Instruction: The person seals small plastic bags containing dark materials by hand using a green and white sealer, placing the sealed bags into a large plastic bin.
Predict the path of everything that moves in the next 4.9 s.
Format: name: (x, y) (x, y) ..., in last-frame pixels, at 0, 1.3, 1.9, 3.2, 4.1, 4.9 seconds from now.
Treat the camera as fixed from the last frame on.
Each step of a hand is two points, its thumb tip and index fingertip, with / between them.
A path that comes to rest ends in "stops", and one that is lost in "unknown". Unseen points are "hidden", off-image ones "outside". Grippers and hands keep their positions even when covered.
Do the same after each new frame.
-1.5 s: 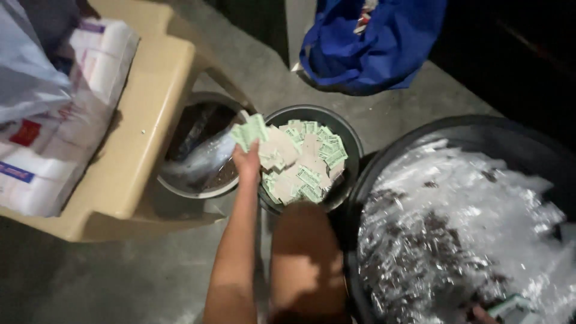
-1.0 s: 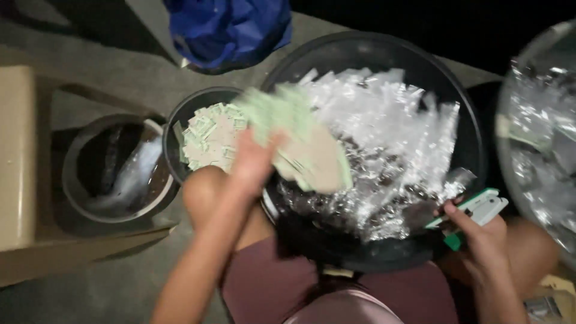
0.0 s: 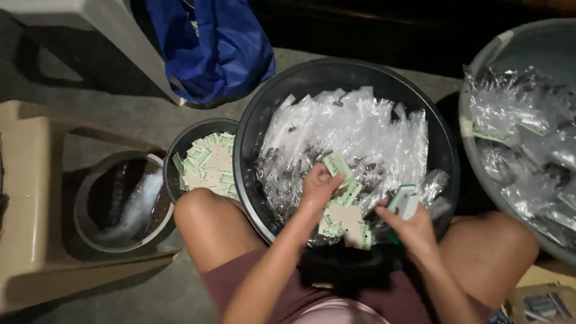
green and white stapler: (403, 203) (426, 168) (428, 129) (391, 150) (416, 163) (414, 135)
green label card with small clear bags: (337, 167) (380, 166) (384, 116) (366, 203) (368, 170) (362, 148)
left hand: (345, 175)/(334, 173) (337, 106)/(322, 102) (379, 146)/(373, 125) (371, 187)/(368, 176) (306, 131)/(306, 132) (365, 184)/(347, 155)
right hand: (377, 211)/(386, 200) (400, 168)/(411, 165) (383, 131)/(403, 126) (381, 139)/(383, 156) (393, 165)/(399, 161) (378, 137)/(402, 130)

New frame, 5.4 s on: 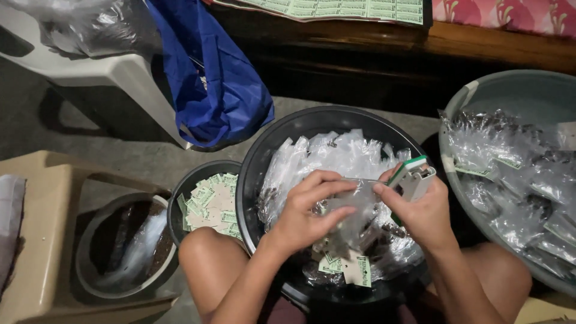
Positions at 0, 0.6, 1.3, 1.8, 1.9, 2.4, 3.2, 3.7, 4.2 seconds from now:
green and white stapler: (410, 179) (412, 177) (396, 187) (383, 181) (388, 172) (391, 181) (429, 170) (378, 184) (403, 203)
green label card with small clear bags: (351, 207) (356, 181) (349, 196) (342, 193) (345, 186) (350, 199) (353, 199) (351, 229) (359, 209)
small clear bag of dark bits: hidden hidden (300, 121) (333, 145) (333, 179) (347, 200) hidden hidden hidden
left hand: (356, 205)/(356, 185) (344, 187)/(346, 178) (307, 122)/(296, 117) (343, 156)/(332, 146) (345, 190)/(338, 178) (341, 186)/(354, 182) (346, 192)/(340, 183) (348, 221)/(345, 214) (305, 181)/(297, 179)
right hand: (374, 187)/(383, 182) (374, 185)/(387, 180) (371, 187)/(381, 184) (348, 183)/(361, 177) (354, 174)/(371, 167) (363, 189)/(374, 180) (403, 156)/(414, 161) (367, 177)/(378, 183) (382, 211)/(396, 202)

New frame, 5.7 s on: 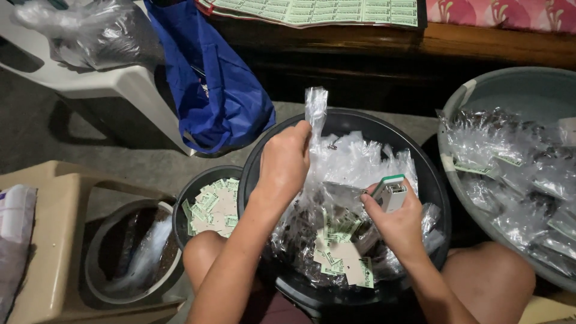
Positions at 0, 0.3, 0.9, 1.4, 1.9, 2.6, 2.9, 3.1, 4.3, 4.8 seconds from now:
green and white stapler: (391, 193) (391, 193) (383, 166) (399, 176) (418, 168) (383, 160) (381, 164) (381, 166) (376, 176) (372, 167)
green label card with small clear bags: (342, 202) (342, 203) (335, 180) (348, 207) (342, 205) (356, 217) (357, 221) (354, 220) (350, 218) (355, 230)
small clear bag of dark bits: (314, 131) (316, 130) (347, 191) (350, 205) hidden hidden hidden hidden hidden hidden
left hand: (302, 142)/(308, 139) (305, 134)/(309, 131) (342, 200)/(345, 192) (349, 191)/(361, 191) (347, 191)/(346, 178) (357, 198)/(355, 193) (356, 204)/(355, 197) (352, 203)/(348, 196) (349, 205)/(349, 197) (362, 216)/(351, 205)
right hand: (364, 197)/(375, 190) (364, 197)/(377, 190) (352, 177)/(368, 169) (360, 183)/(379, 171) (399, 154)/(404, 157) (370, 149)/(378, 167) (368, 151)/(373, 166) (369, 151)/(371, 163) (345, 175)/(354, 171) (360, 160)/(361, 174)

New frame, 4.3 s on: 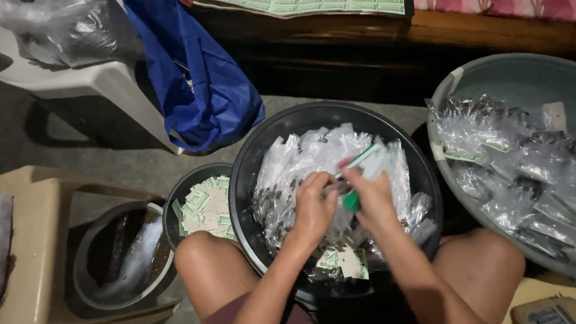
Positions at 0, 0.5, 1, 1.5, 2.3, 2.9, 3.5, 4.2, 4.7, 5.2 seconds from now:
green and white stapler: (365, 167) (362, 158) (375, 162) (384, 161) (358, 189) (366, 189) (379, 183) (472, 141) (514, 113) (531, 163)
green label card with small clear bags: (341, 210) (346, 222) (342, 208) (337, 209) (336, 191) (325, 207) (337, 218) (415, 185) (543, 84) hidden
left hand: (340, 197)/(340, 189) (352, 208)/(342, 197) (336, 201)/(328, 195) (328, 200)/(320, 193) (322, 199)/(321, 199) (331, 190)/(328, 177) (348, 214)/(349, 173) (348, 251)/(351, 237) (310, 242)/(313, 230) (312, 227)/(318, 226)
right hand: (334, 167)/(343, 163) (349, 151)/(350, 166) (372, 148)/(367, 160) (370, 148)/(371, 154) (355, 207)/(356, 186) (351, 205)/(359, 193) (365, 197)/(378, 186) (457, 160)/(463, 140) (535, 125)/(530, 121) (529, 145)/(530, 148)

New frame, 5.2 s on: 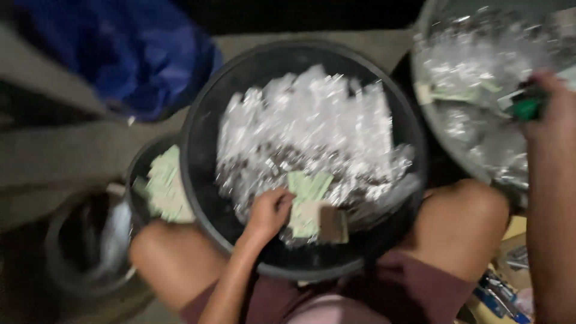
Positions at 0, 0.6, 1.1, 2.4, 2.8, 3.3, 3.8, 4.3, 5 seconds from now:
green and white stapler: (536, 97) (383, 162) (369, 162) (363, 114) (396, 126) (395, 131) (364, 118) (367, 134) (384, 133)
green label card with small clear bags: hidden hidden (319, 191) (329, 107) (323, 138) (335, 175) (344, 190) (329, 160) (341, 150)
left hand: (287, 201)/(294, 199) (305, 209)/(303, 204) (322, 209)/(313, 186) (321, 110)/(304, 111) (341, 163)/(320, 99) (325, 160)/(326, 146) (340, 176)/(334, 167) (333, 165)/(322, 150) (276, 116)/(264, 115)
right hand: (536, 74)/(536, 78) (357, 164)/(371, 160) (347, 171)/(359, 165) (332, 124)/(349, 116) (353, 141)/(371, 120) (379, 130)/(386, 106) (351, 108)/(354, 125) (340, 148)/(351, 138) (356, 148)/(369, 137)

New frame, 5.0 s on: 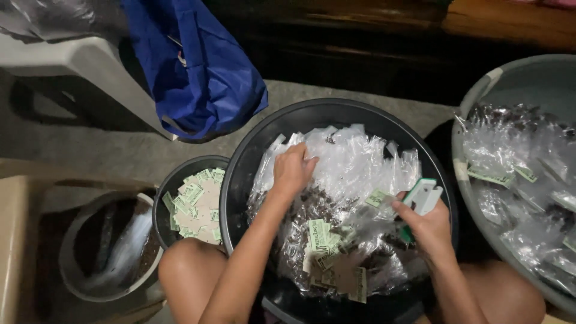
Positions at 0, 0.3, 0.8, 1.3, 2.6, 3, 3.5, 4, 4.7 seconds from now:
green and white stapler: (420, 200) (427, 203) (435, 194) (458, 205) (409, 203) (429, 209) (427, 215) (372, 187) (442, 206)
green label card with small clear bags: (375, 207) (377, 210) (377, 211) (379, 228) (365, 213) (380, 216) (371, 220) (340, 206) (379, 235)
left hand: (317, 162)/(305, 159) (336, 162)/(317, 156) (377, 236)/(361, 213) (395, 248)/(392, 222) (349, 203)/(350, 192) (280, 173)/(285, 163) (294, 172)/(290, 174) (346, 205)/(332, 200) (381, 224)/(402, 228)
right hand: (391, 208)/(404, 200) (398, 211)/(411, 203) (396, 197)/(420, 191) (403, 207)/(423, 196) (381, 210)/(400, 205) (403, 209)/(422, 215) (399, 216)/(410, 212) (336, 194)/(356, 186) (388, 209)/(417, 193)

